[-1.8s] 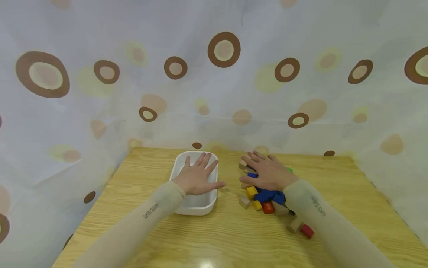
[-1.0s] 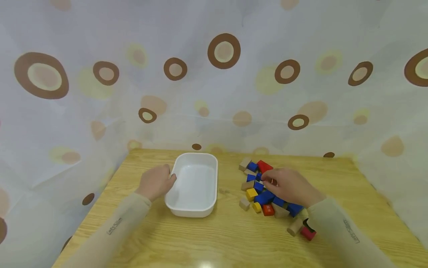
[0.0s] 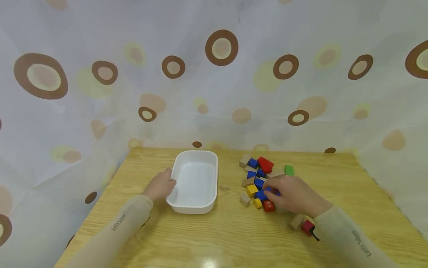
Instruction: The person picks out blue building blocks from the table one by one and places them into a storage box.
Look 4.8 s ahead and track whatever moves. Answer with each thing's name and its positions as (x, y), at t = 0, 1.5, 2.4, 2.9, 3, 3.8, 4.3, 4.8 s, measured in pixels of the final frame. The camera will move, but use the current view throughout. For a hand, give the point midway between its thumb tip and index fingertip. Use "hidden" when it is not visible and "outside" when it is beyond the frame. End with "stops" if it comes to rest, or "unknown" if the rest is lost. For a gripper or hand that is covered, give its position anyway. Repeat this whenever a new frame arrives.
white plastic storage box: (193, 182) (217, 186) stops
blue cube block: (270, 190) (271, 192) (267, 191) (251, 169) (243, 167) (217, 172) (216, 177) (217, 178)
left hand: (180, 174) (201, 179) stops
right hand: (267, 191) (269, 191) (269, 190) (253, 169) (246, 167) (222, 170) (220, 175) (221, 174)

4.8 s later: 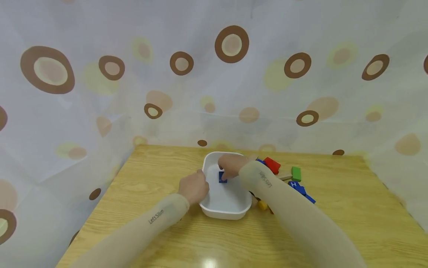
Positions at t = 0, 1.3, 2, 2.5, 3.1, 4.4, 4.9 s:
blue cube block: (267, 198) (267, 198) (267, 195) (249, 172) (216, 174) (214, 186) (215, 186)
right hand: (227, 174) (268, 196) (266, 194) (250, 172) (219, 172) (218, 183) (223, 177)

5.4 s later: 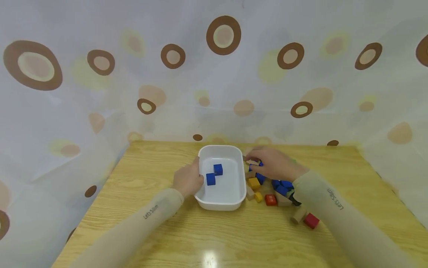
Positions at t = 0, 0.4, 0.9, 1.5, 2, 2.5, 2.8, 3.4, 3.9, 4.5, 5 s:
blue cube block: hidden (297, 198) (297, 198) (297, 197) (294, 189) (263, 173) (242, 166) (225, 169) (221, 176) stops
right hand: (251, 164) (274, 172) (293, 184) (294, 197) (293, 189) (264, 171) (242, 165) (226, 168) (224, 174) stops

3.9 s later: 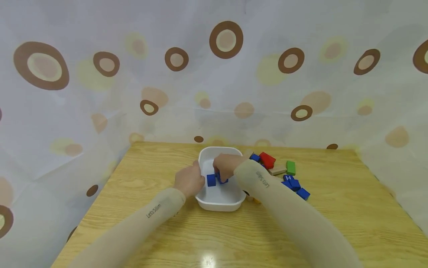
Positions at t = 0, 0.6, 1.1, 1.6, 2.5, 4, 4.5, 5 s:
blue cube block: (281, 192) (281, 192) (281, 192) (281, 192) (281, 192) (281, 191) (272, 176) (248, 165)
left hand: (204, 168) (204, 169) (205, 168) (205, 169) (205, 176) stops
right hand: (224, 176) (224, 174) (223, 174) (234, 178) (282, 184) (281, 190) (276, 176) (250, 166)

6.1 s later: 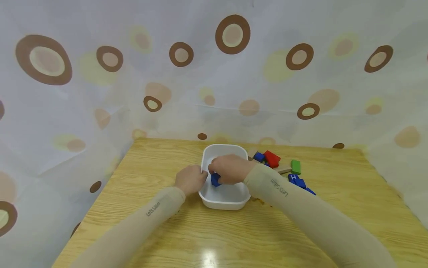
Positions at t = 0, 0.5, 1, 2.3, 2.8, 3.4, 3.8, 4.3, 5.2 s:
blue cube block: (215, 179) (216, 187) (217, 191) stops
thin blue rectangular block: (278, 184) (278, 184) (278, 184) (278, 184) (278, 184) (278, 184) (278, 183) (269, 169) (226, 155)
right hand: (221, 176) (223, 182) (223, 188) (264, 175) (277, 179) (278, 183) (277, 183) (268, 172) (228, 159)

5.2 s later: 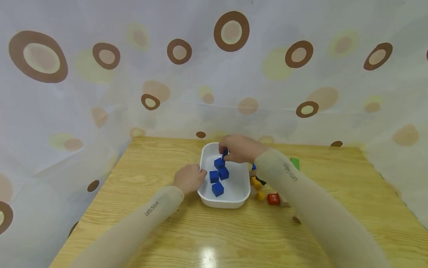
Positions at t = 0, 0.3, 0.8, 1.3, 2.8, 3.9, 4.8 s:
thin blue rectangular block: (225, 153) (219, 154) (211, 160) (209, 165) stops
right hand: (227, 157) (222, 157) (215, 160) (214, 163) (241, 160) (272, 174) (266, 177)

